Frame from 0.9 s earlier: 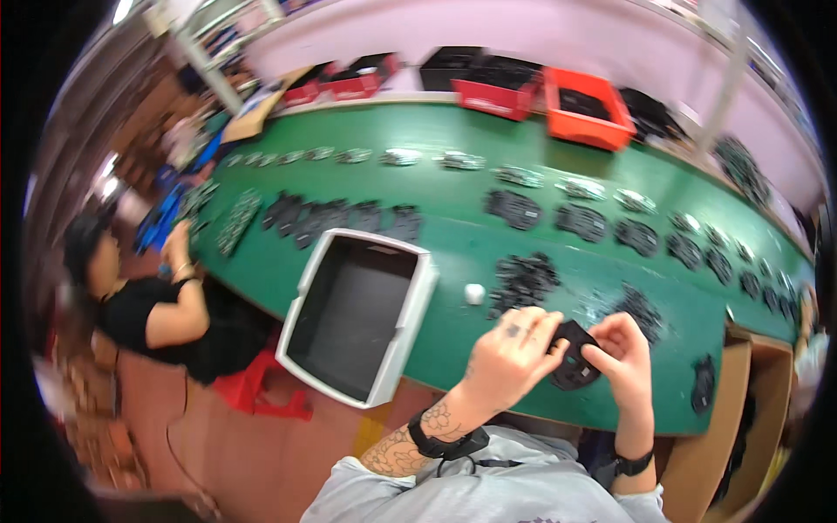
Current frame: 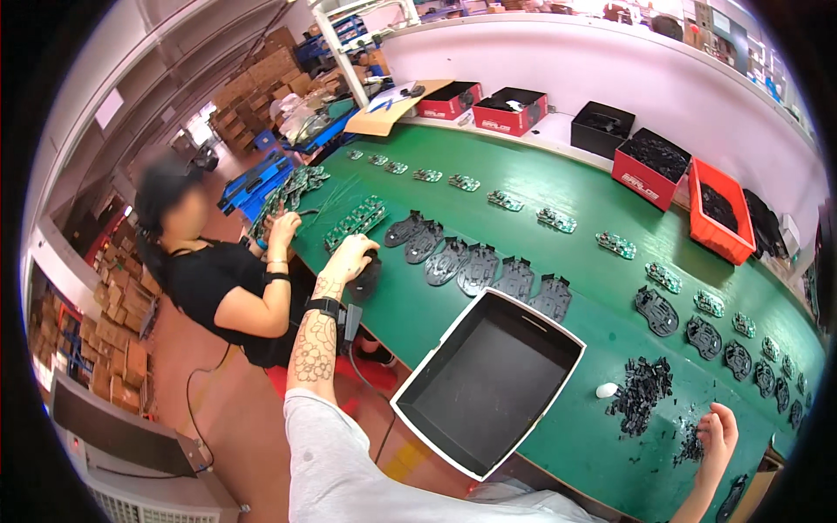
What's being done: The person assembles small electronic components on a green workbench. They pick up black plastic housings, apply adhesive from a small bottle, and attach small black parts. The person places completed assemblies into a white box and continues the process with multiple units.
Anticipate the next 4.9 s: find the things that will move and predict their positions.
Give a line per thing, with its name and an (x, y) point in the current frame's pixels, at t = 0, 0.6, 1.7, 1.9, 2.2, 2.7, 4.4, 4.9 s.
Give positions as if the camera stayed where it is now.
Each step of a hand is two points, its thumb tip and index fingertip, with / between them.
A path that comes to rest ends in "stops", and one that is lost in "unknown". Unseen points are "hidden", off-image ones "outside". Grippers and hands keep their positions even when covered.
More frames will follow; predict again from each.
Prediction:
black plastic mouse housing: (366, 276) (371, 265) (392, 275) stops
black plastic mouse housing: (732, 498) (732, 498) (732, 498) (732, 498) (732, 498) (731, 500) (381, 279) (390, 278)
left hand: (369, 261)/(377, 247) (378, 253)/(392, 231) outside outside/(675, 521) (699, 518)/(703, 513) (736, 485)/(740, 478) (385, 270)/(387, 264) (391, 267)/(388, 262)
right hand: (714, 415)/(713, 406) (702, 387)/(701, 379) (736, 504)/(737, 502) stops

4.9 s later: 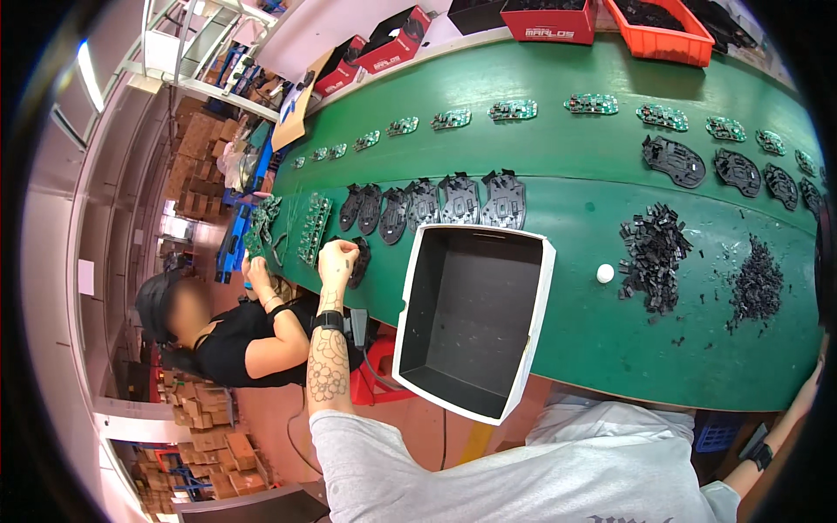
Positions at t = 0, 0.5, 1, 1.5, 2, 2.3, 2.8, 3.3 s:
white box with black interior: (471, 320) (471, 320) (463, 344) (798, 366) hidden hidden hidden hidden
left hand: (355, 251)/(351, 248) (370, 299)/(371, 290) (384, 386)/(385, 390) (727, 366)/(673, 367) (788, 400)/(808, 365) (771, 372)/(786, 341) (762, 379)/(772, 362) (750, 375)/(756, 368)

